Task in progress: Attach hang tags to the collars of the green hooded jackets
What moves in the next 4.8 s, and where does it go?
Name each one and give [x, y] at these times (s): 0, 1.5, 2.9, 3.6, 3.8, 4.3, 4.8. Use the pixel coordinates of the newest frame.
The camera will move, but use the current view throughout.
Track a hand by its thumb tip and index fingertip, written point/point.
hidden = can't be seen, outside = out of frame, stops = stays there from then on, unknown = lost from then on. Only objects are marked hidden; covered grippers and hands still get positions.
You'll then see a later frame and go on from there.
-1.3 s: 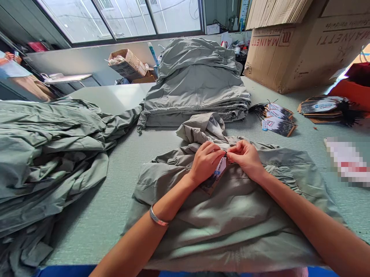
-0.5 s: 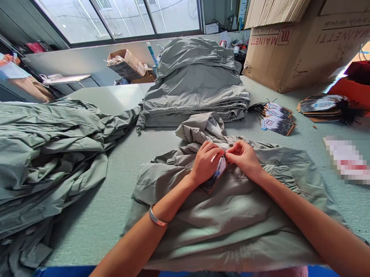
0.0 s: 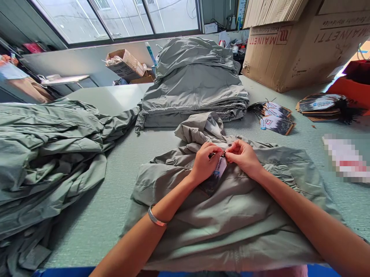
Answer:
left hand: [222, 152]/[222, 154] [221, 151]/[222, 153] [220, 155]/[223, 154] [225, 156]/[226, 159] [227, 157]/[226, 158] [228, 157]/[228, 160] [229, 157]/[227, 162]
right hand: [224, 155]/[233, 149] [222, 160]/[224, 151] [219, 158]/[223, 152] [224, 151]/[224, 149] [225, 151]/[225, 151] [225, 153]/[221, 153] [226, 147]/[228, 150]

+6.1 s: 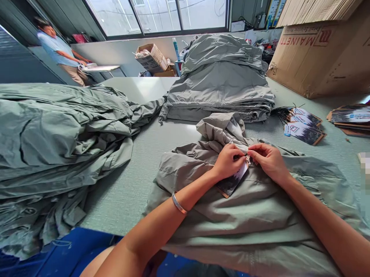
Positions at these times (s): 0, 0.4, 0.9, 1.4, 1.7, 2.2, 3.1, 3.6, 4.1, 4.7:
left hand: [246, 158]/[247, 159] [248, 155]/[248, 157] [248, 156]/[246, 162] [246, 157]/[246, 161] [245, 156]/[245, 162] [247, 154]/[246, 160] [246, 153]/[245, 158] [245, 150]/[246, 153] [242, 149]/[243, 154] [249, 153]/[244, 159]
right hand: [247, 152]/[249, 151] [246, 153]/[246, 152] [247, 152]/[245, 153] [245, 153]/[244, 154] [247, 151]/[246, 152] [253, 144]/[253, 157] [252, 148]/[256, 158] stops

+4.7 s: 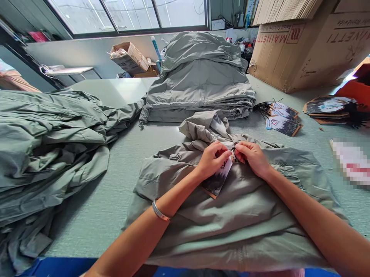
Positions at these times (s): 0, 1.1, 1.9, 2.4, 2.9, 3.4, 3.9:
left hand: [232, 151]/[228, 158] [232, 155]/[232, 151] [230, 157]/[232, 161] [237, 154]/[230, 158] [233, 154]/[225, 160] stops
right hand: [235, 146]/[239, 155] [235, 147]/[238, 155] [229, 150]/[237, 160] [230, 150]/[237, 159] [230, 151]/[238, 161] [232, 151]/[241, 161] [233, 146]/[234, 157]

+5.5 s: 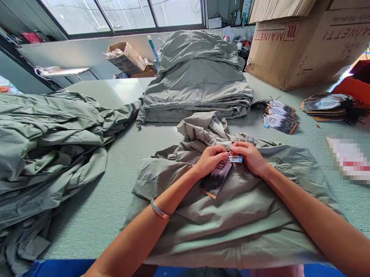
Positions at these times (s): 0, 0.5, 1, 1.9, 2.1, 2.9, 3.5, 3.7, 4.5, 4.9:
green hooded jacket: [231, 203] [231, 204] [231, 203] [232, 203] [232, 204] [231, 204] [233, 203] [234, 200] [230, 195] [227, 195]
black and white hang tag set: [216, 178] [216, 180] [216, 180] [217, 180] [217, 181] [216, 181] [217, 179] [217, 176] [216, 170] [216, 170]
left hand: [232, 155]/[225, 160] [231, 156]/[226, 162] [237, 156]/[224, 165] [231, 158]/[231, 162] [232, 159]/[230, 158] [231, 157]/[230, 164] [230, 154]/[230, 161] [222, 148]/[227, 147] [178, 158]/[183, 146] [163, 180]/[166, 172]
right hand: [230, 149]/[234, 154] [229, 151]/[232, 156] [229, 151]/[235, 156] [228, 150]/[233, 158] [228, 149]/[236, 157] [228, 152]/[233, 160] [230, 148]/[237, 157] [232, 144]/[232, 151] [256, 156]/[257, 143] [262, 175]/[261, 166]

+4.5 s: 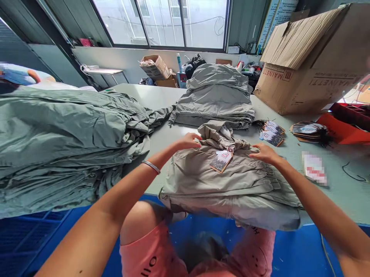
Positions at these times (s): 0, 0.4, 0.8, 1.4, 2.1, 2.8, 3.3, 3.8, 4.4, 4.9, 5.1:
green hooded jacket: [228, 180] [226, 179] [226, 188] [214, 127] [214, 91] stops
black and white hang tag set: [221, 160] [221, 160] [220, 172] hidden hidden hidden hidden hidden hidden hidden hidden
green hooded jacket: [66, 123] [66, 123] [66, 123] [66, 123] [66, 123] [41, 141] [54, 146] [113, 160] [207, 173] [224, 185] [236, 184]
left hand: [200, 147]/[202, 141] [188, 160]/[188, 156] [171, 168]/[172, 171] [171, 52]/[173, 50] [171, 132]/[176, 126] [107, 131]/[105, 135] [95, 137]/[84, 149] [145, 192]/[141, 201] [225, 188]/[231, 184] [207, 170]/[204, 160] [207, 163]/[205, 166]
right hand: [249, 155]/[251, 148] [251, 167]/[252, 162] [263, 181]/[259, 177] [247, 61]/[251, 56] [222, 127]/[221, 126] [167, 147]/[168, 148] [159, 121]/[150, 129] [159, 125]/[160, 128] [238, 136]/[240, 131] [242, 154]/[237, 148] [241, 151]/[240, 150]

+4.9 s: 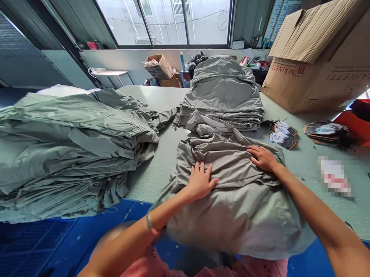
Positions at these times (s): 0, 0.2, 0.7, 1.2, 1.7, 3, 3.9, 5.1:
green hooded jacket: [231, 189] [244, 186] [241, 186] [235, 181] [237, 184] [239, 181] [235, 179] [224, 173]
black and white hang tag set: [283, 140] [283, 140] [283, 140] [283, 140] [283, 140] [283, 140] [283, 140] [274, 142]
left hand: [215, 178]/[211, 166] [215, 170]/[212, 173] [228, 150]/[227, 144] [228, 152]/[229, 146] [228, 155]/[229, 156] [229, 155]/[232, 156] [225, 139]/[228, 140] [270, 154]/[270, 150]
right hand: [251, 159]/[246, 152] [251, 155]/[249, 155] [237, 153]/[236, 149] [235, 150]/[235, 143] [233, 148]/[232, 147] [241, 161]/[240, 156] [257, 140]/[253, 138] [269, 143]/[279, 142]

